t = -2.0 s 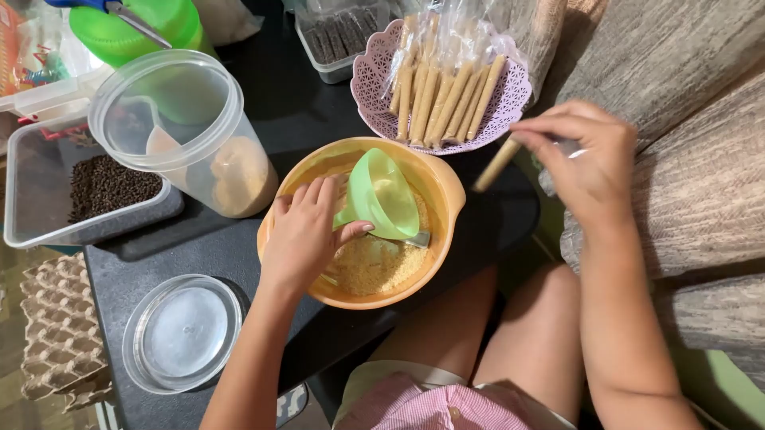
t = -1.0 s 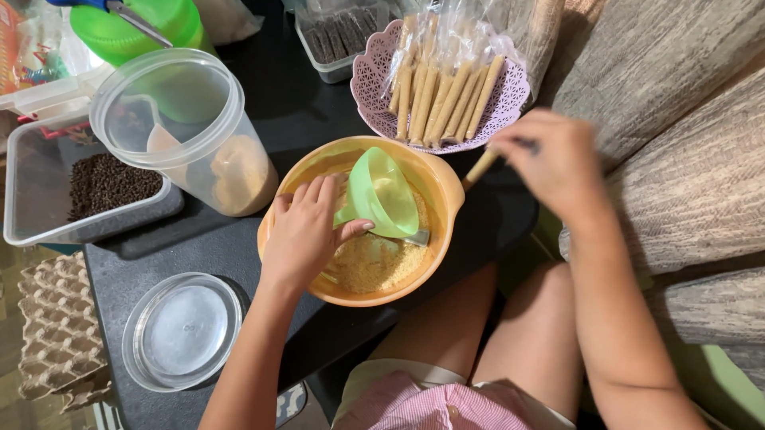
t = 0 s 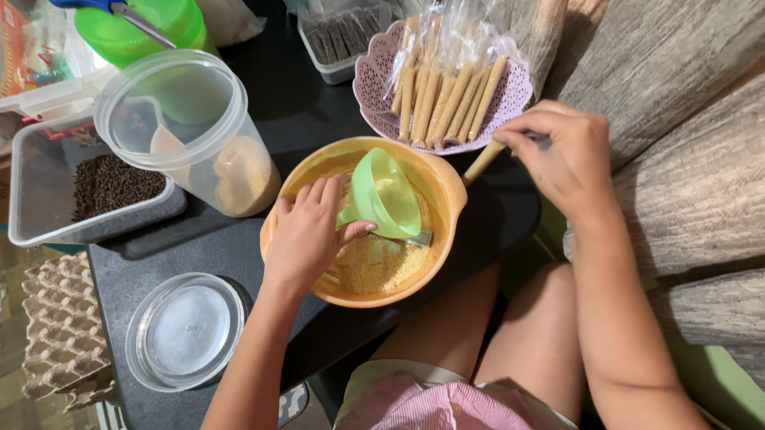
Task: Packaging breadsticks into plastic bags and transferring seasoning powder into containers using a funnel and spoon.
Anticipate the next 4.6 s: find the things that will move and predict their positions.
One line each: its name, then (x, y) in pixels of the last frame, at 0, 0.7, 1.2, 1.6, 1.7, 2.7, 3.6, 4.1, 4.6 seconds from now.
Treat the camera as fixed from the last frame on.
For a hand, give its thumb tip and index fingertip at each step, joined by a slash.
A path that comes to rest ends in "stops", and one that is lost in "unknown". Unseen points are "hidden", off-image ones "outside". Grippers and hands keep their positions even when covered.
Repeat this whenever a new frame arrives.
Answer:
tan powder-filled stick packet: (484, 160) (495, 162) (513, 167) (499, 158) (502, 164) (454, 61) (456, 100) stops
left hand: (372, 227)/(343, 181) (376, 225)/(344, 187) (376, 226)/(343, 185) (376, 225)/(343, 186) (375, 226)/(342, 187) (397, 62)/(383, 95) (405, 56)/(410, 48) (429, 6)/outside (444, 57)/(442, 59)
right hand: (499, 135)/(496, 134) (513, 127)/(518, 118) (528, 127)/(525, 122) (533, 100)/(511, 87) (534, 99)/(506, 77) outside (486, 48)/(511, 36) (487, 46)/(496, 27) (484, 48)/(486, 50)

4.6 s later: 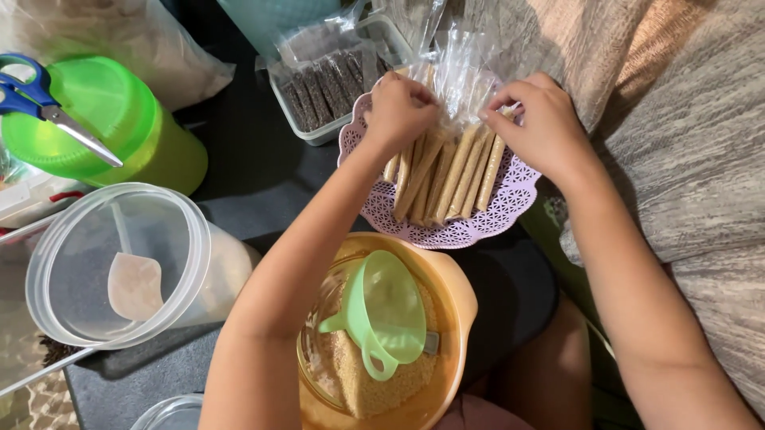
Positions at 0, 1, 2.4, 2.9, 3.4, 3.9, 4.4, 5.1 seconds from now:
bunch of tan stick packets in clear plastic: (443, 155) (449, 157) (436, 170) (434, 166) (441, 121) (435, 151) (432, 157) (434, 150)
left hand: (438, 111)/(436, 113) (479, 97)/(422, 21) (465, 140)/(426, 125) (465, 140)/(424, 114) (474, 91)/(416, 15) (454, 144)/(406, 71) (447, 147)/(419, 65) (472, 137)/(454, 69)
right hand: (484, 114)/(487, 113) (456, 105)/(498, 84) (415, 171)/(438, 134) (418, 166)/(455, 125) (442, 122)/(451, 84) (432, 153)/(431, 133) (437, 138)/(468, 64) (518, 54)/(496, 36)

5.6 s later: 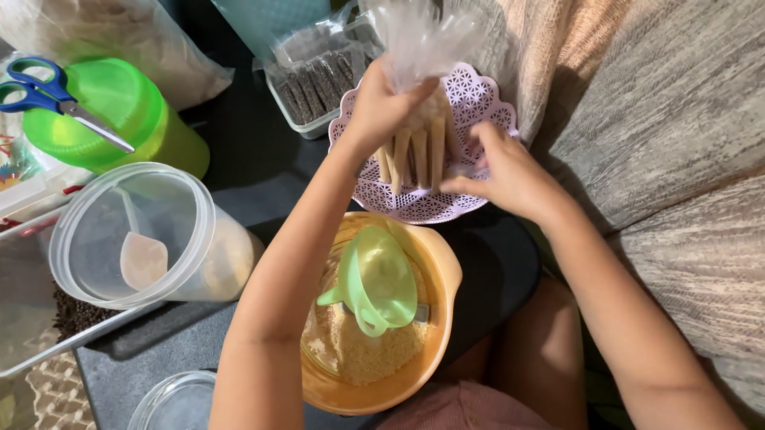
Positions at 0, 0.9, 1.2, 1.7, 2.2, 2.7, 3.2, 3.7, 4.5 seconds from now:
tan powder-filled stick packet: hidden hidden hidden hidden hidden (444, 140) (477, 132) (433, 148) hidden
left hand: (441, 77)/(430, 71) (435, 72)/(425, 45) (442, 113)/(436, 27) (421, 87)/(440, 38) (402, 104)/(430, 21) (405, 75)/(413, 11) (413, 45)/(410, 41) (439, 85)/(430, 46) (403, 49)/(424, 29)
right hand: (440, 189)/(470, 134) (448, 92)/(437, 82) (447, 89)/(439, 70) (480, 68)/(482, 36) (463, 169)/(459, 154) (452, 110)/(447, 106) (489, 54)/(477, 81) (426, 79)/(430, 72) (546, 142)/(539, 120)

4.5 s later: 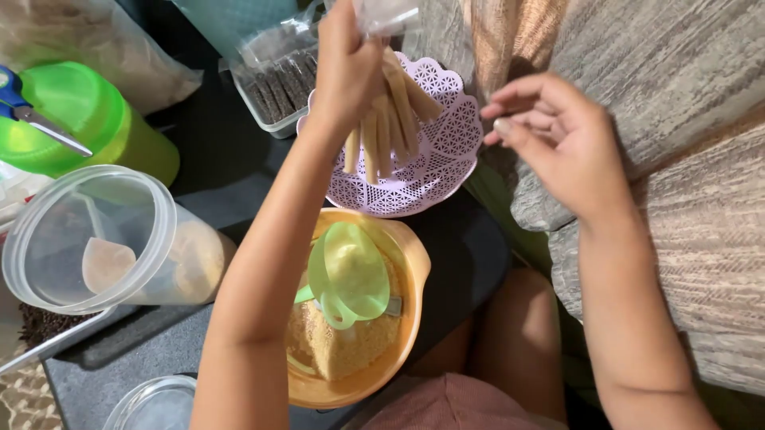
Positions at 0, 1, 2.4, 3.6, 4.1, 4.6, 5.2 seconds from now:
bunch of tan stick packets in clear plastic: (382, 117) (381, 139) (368, 141) (370, 144) stops
tan powder-filled stick packet: hidden hidden (421, 167) (441, 180) stops
tan powder-filled stick packet: hidden hidden hidden (401, 137) (421, 147) (440, 155) (438, 168)
left hand: (367, 43)/(385, 21) (362, 81)/(381, 16) (386, 65)/(388, 44) (389, 90)/(401, 55) (406, 88)/(403, 52) (382, 86)/(398, 65) (381, 63)/(394, 55)
right hand: (504, 127)/(495, 106) (460, 159)/(453, 146) (443, 131)/(438, 116) (421, 113)/(418, 109) (418, 120)/(430, 113) (491, 108)/(506, 57) (417, 210)/(417, 209)

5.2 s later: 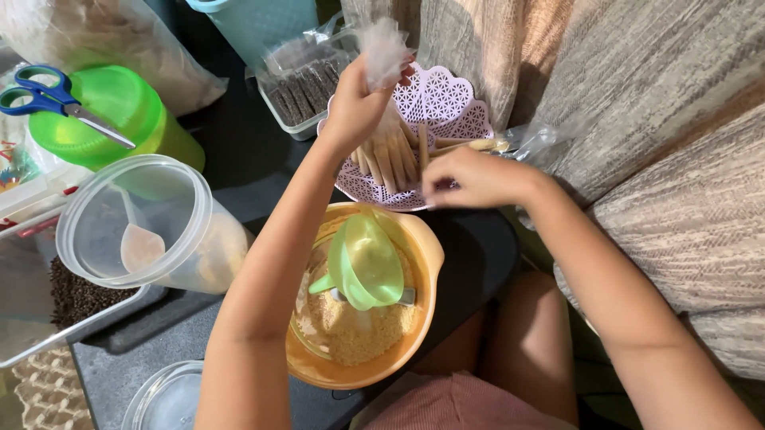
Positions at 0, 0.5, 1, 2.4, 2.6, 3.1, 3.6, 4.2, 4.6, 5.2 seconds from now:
tan powder-filled stick packet: hidden hidden (414, 117) (461, 130) (466, 126) (467, 126) (467, 127) hidden hidden hidden
tan powder-filled stick packet: hidden hidden hidden hidden hidden (408, 123) (434, 121) hidden hidden hidden
tan powder-filled stick packet: hidden hidden hidden hidden hidden hidden hidden hidden (406, 153) (429, 152)
left hand: (399, 68)/(411, 62) (394, 61)/(415, 59) (401, 71)/(404, 49) (394, 59)/(400, 40) (399, 64)/(403, 46) (397, 67)/(406, 55) (379, 71)/(403, 46) (377, 68)/(397, 73) (388, 56)/(394, 62) (396, 61)/(396, 58)
right hand: (429, 205)/(429, 204) (397, 115)/(388, 103) (412, 83)/(412, 81) (516, 103)/(511, 113) (508, 126)/(494, 82) (396, 101)/(393, 97) (457, 68)/(464, 91) (418, 104)/(406, 100) (415, 129)/(403, 119) (450, 106)/(447, 115)

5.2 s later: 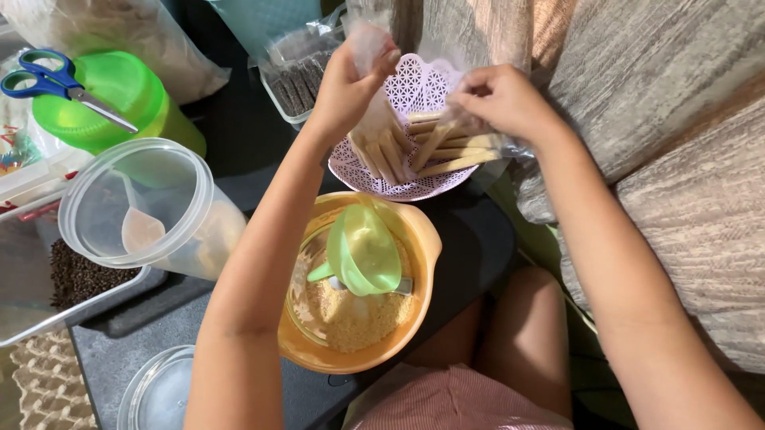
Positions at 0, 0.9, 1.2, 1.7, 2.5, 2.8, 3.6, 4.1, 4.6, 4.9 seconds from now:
tan powder-filled stick packet: hidden hidden (399, 163) (417, 160) (430, 160) (437, 162) (431, 184) stops
tan powder-filled stick packet: hidden hidden hidden hidden (404, 154) (404, 154) (399, 163) (403, 156) (416, 165) (415, 167)
left hand: (398, 52)/(399, 51) (391, 31)/(396, 61) (412, 53)/(407, 63) (416, 96)/(408, 68) (413, 81)/(419, 61) (410, 71)/(409, 64) (395, 32)/(404, 35) (423, 85)/(405, 27) (399, 48)/(396, 43) (380, 19)/(386, 37)
right hand: (452, 100)/(449, 109) (366, 139)/(391, 127) (407, 133)/(403, 121) (433, 121)/(416, 105) (437, 109)/(436, 112) (447, 118)/(454, 140) (396, 141)/(395, 126) (404, 107)/(396, 106) (450, 125)/(453, 129) (458, 104)/(470, 67)

